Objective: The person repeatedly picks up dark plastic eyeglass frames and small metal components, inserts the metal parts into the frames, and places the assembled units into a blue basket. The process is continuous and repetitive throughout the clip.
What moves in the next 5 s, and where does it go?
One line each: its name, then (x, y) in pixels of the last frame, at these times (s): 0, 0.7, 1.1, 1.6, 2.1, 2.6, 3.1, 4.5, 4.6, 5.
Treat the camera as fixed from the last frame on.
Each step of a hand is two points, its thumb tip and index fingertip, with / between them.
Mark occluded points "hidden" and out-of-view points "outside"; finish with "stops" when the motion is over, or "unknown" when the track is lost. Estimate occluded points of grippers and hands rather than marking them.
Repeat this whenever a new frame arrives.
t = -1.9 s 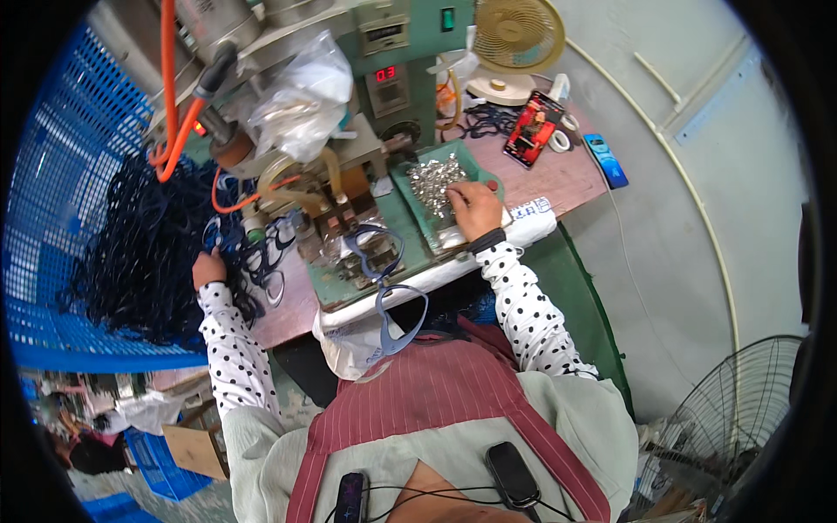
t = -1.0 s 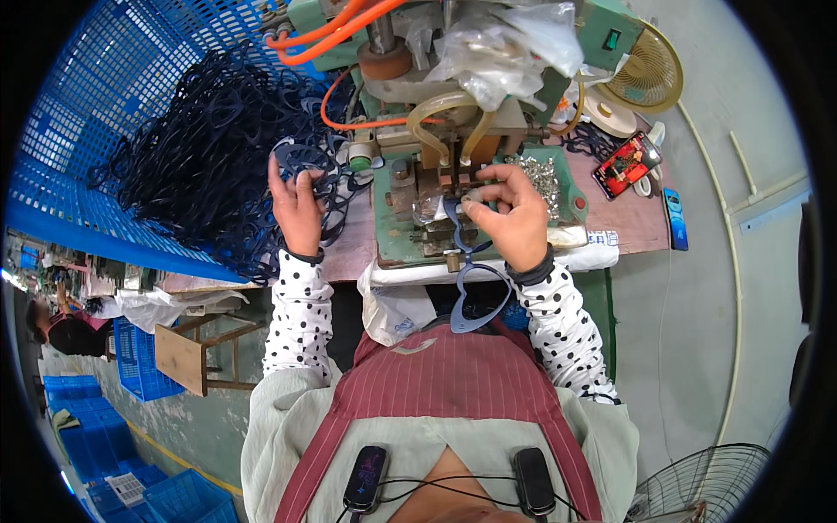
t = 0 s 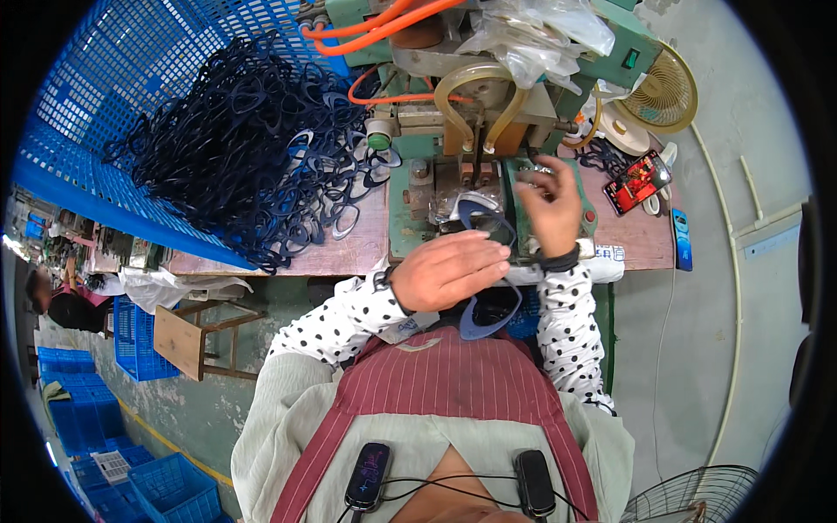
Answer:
dark blue heart-shaped eyeglass frame: hidden hidden (291, 172) (304, 161) (376, 190) (478, 266) (483, 264) (484, 261) (484, 261) (468, 275)
dark blue heart-shaped eyeglass frame: hidden hidden hidden hidden hidden hidden hidden (329, 167) (340, 180) (409, 230)
left hand: (478, 271)/(501, 260) (478, 269)/(495, 254) (286, 178)/(283, 190) (310, 181)/(290, 162) (369, 197)/(372, 182) (476, 274)/(498, 264) (480, 270)/(503, 254) (339, 177)/(339, 175) (350, 185)/(352, 179) (412, 233)/(427, 212)
right hand: (520, 185)/(542, 161) (556, 201)/(558, 198) (555, 200)/(557, 196) (550, 195)/(550, 192) (488, 202)/(495, 182) (507, 189)/(531, 163) (546, 208)/(554, 202) (517, 200)/(516, 188) (500, 207)/(500, 192) (474, 195)/(497, 168)

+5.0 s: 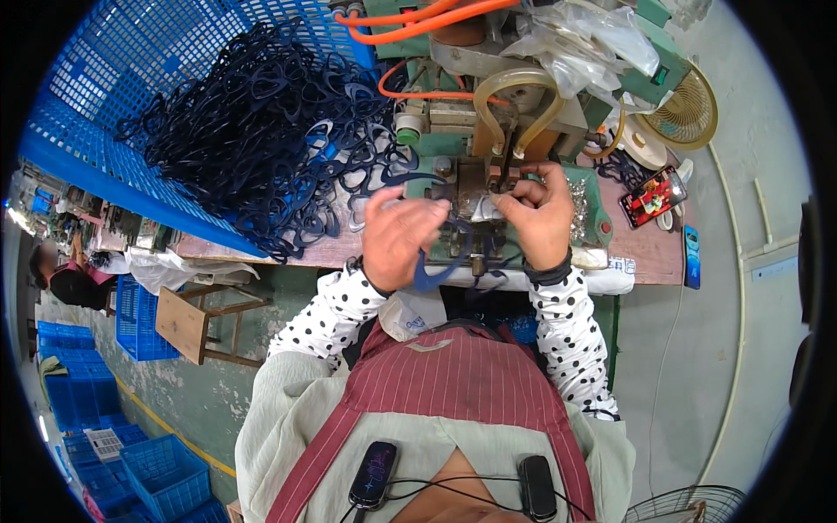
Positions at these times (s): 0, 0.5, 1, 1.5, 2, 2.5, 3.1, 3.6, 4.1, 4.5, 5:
dark blue heart-shaped eyeglass frame: (426, 229) (497, 264) (494, 267) (494, 267) (494, 267) (496, 260) hidden hidden hidden hidden hidden
dark blue heart-shaped eyeglass frame: hidden hidden hidden hidden (355, 149) (412, 201) (499, 265) stops
left hand: (429, 231)/(446, 212) (500, 277)/(520, 260) (458, 263)/(462, 235) (376, 153)/(360, 160) (364, 158)/(345, 144) (411, 191)/(412, 175) (500, 279)/(517, 260) (474, 262)/(489, 251) (293, 176)/(282, 189) (357, 180)/(347, 181) (361, 162)/(352, 159)
right hand: (494, 197)/(518, 172) (578, 216)/(586, 206) (568, 212)/(570, 209) (566, 210)/(569, 206) (531, 206)/(530, 192) (495, 200)/(516, 173) (578, 215)/(586, 204) (573, 208)/(575, 207) (568, 210)/(573, 208) (566, 207)/(568, 201) (506, 208)/(519, 186)

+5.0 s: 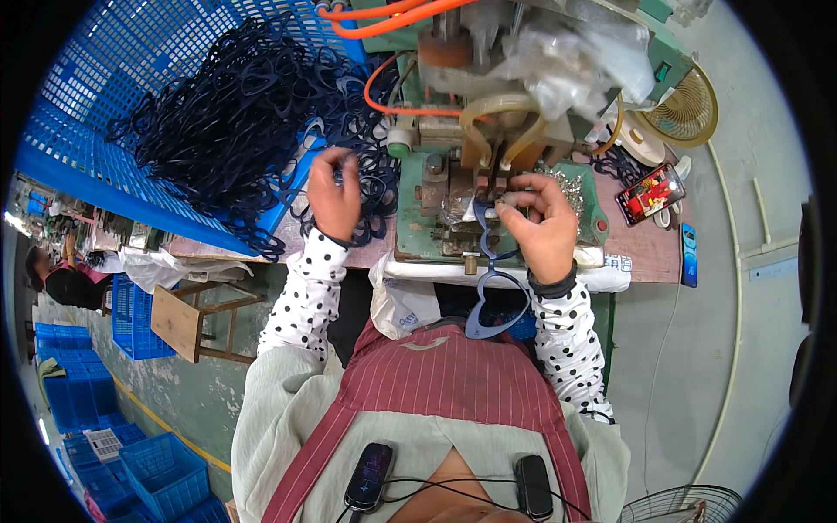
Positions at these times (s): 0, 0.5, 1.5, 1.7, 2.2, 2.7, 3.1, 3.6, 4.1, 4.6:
dark blue heart-shaped eyeglass frame: (340, 167) (492, 270) (496, 264) (496, 264) (496, 264) (481, 285) hidden hidden hidden hidden
dark blue heart-shaped eyeglass frame: hidden hidden hidden (347, 152) (414, 224) (487, 271) (496, 265) (499, 264) (486, 264) (486, 264)
left hand: (353, 158)/(343, 155) (492, 282)/(513, 265) (364, 160)/(344, 166) (361, 162)/(347, 172) (427, 224)/(436, 207) (494, 286)/(512, 270) (496, 281)/(522, 276) (495, 280)/(522, 275) (343, 161)/(323, 168) (401, 194)/(401, 181)
right hand: (501, 207)/(515, 184) (545, 186)/(567, 165) (581, 203)/(582, 201) (580, 205)/(582, 202) (537, 198)/(536, 185) (493, 199)/(514, 173) (564, 193)/(581, 177) (565, 206)/(569, 204) (567, 202)/(572, 201) (554, 193)/(556, 185)

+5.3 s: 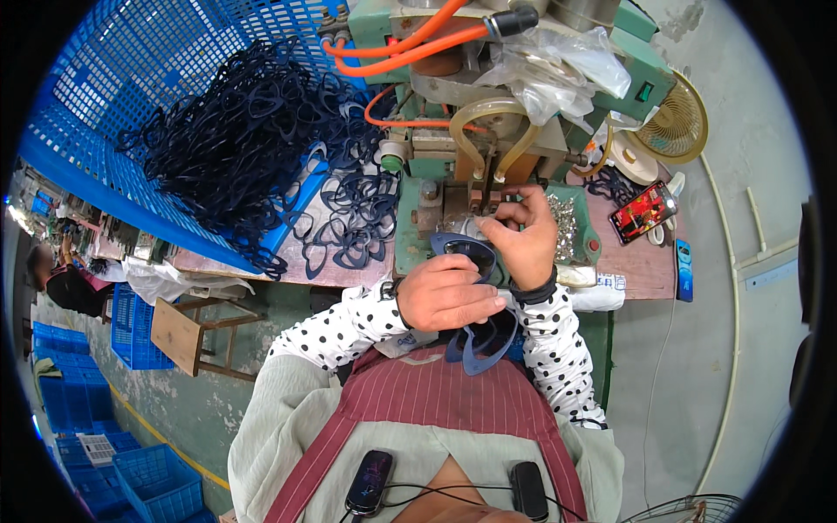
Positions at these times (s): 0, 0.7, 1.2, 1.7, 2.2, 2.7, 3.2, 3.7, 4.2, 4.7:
dark blue heart-shaped eyeglass frame: (480, 301) (495, 284) (490, 286) (490, 286) (479, 300) hidden hidden hidden hidden hidden
dark blue heart-shaped eyeglass frame: hidden hidden hidden (349, 208) (479, 286) (486, 289) (479, 291) (476, 287) (476, 287) (473, 300)
dark blue heart-shaped eyeglass frame: hidden hidden hidden hidden hidden hidden hidden (354, 220) (407, 237) (474, 288)
left hand: (482, 313)/(501, 299) (490, 298)/(514, 294) (366, 241)/(372, 233) (354, 213)/(354, 202) (480, 290)/(497, 277) (483, 304)/(509, 295) (483, 302)/(500, 290) (361, 231)/(350, 229) (407, 234)/(419, 222) (485, 303)/(497, 282)
right hand: (480, 220)/(502, 193) (554, 232)/(563, 226) (563, 229)/(566, 225) (549, 220)/(550, 211) (493, 229)/(508, 206) (526, 205)/(547, 181) (542, 232)/(549, 231) (552, 227)/(554, 227) (541, 220)/(541, 211) (488, 234)/(500, 215)

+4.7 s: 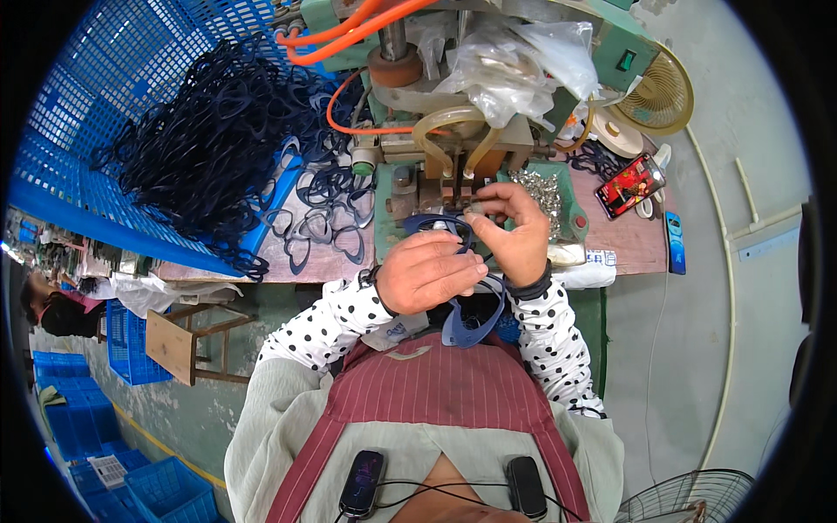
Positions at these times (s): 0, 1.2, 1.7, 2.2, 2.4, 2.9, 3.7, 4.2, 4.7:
dark blue heart-shaped eyeglass frame: (458, 276) (358, 139) (472, 273) (478, 271) (482, 274) (470, 272) (470, 272) hidden hidden
dark blue heart-shaped eyeglass frame: hidden hidden hidden hidden hidden (325, 204) (311, 205) (376, 220) (377, 210)
left hand: (471, 290)/(481, 267) (365, 154)/(382, 137) (474, 282)/(497, 269) (483, 286)/(504, 271) (479, 288)/(505, 275) (326, 216)/(337, 211) (304, 192)/(311, 200) (368, 208)/(379, 194) (394, 201)/(394, 176)
right hand: (469, 218)/(481, 197) (458, 205)/(481, 174) (553, 185)/(568, 174) (542, 214)/(550, 211) (545, 209)/(557, 204) (542, 211)/(551, 204) (553, 200)/(556, 195) (483, 210)/(482, 193) (460, 207)/(487, 174)

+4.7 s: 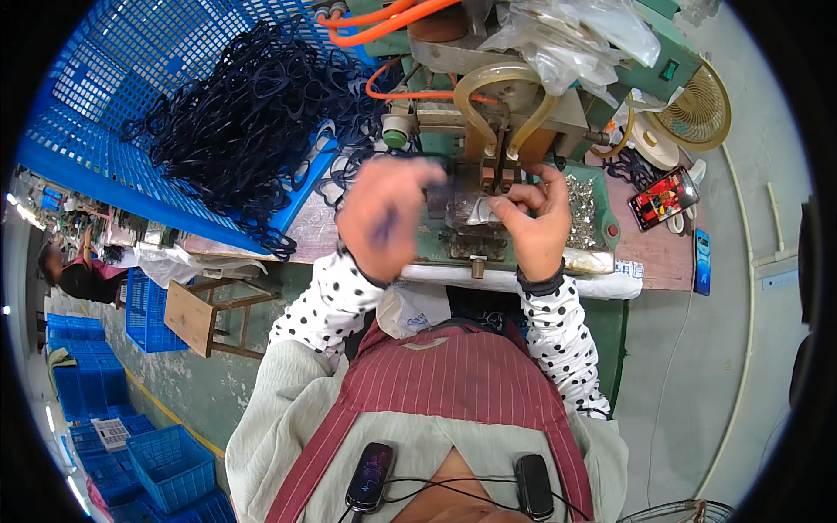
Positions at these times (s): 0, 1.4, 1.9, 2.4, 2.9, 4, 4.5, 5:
dark blue heart-shaped eyeglass frame: (408, 199) (485, 271) (485, 271) (477, 287) hidden hidden hidden hidden
dark blue heart-shaped eyeglass frame: hidden (355, 254) (349, 185) (481, 273) (500, 270) (498, 270) (498, 270) hidden
dark blue heart-shaped eyeglass frame: hidden hidden hidden hidden hidden (376, 162) (349, 173) (487, 290)
left hand: (426, 191)/(428, 166) (356, 275)/(360, 264) (365, 190)/(368, 184) (489, 281)/(508, 272) (496, 285)/(524, 276) (359, 140)/(378, 148) (367, 181)/(356, 164) (491, 301)/(507, 286)
right hand: (492, 202)/(522, 172) (584, 213)/(589, 211) (552, 202)/(553, 193) (495, 204)/(516, 177) (585, 209)/(597, 198) (587, 211)/(590, 209) (557, 198)/(558, 188) (493, 199)/(517, 174)

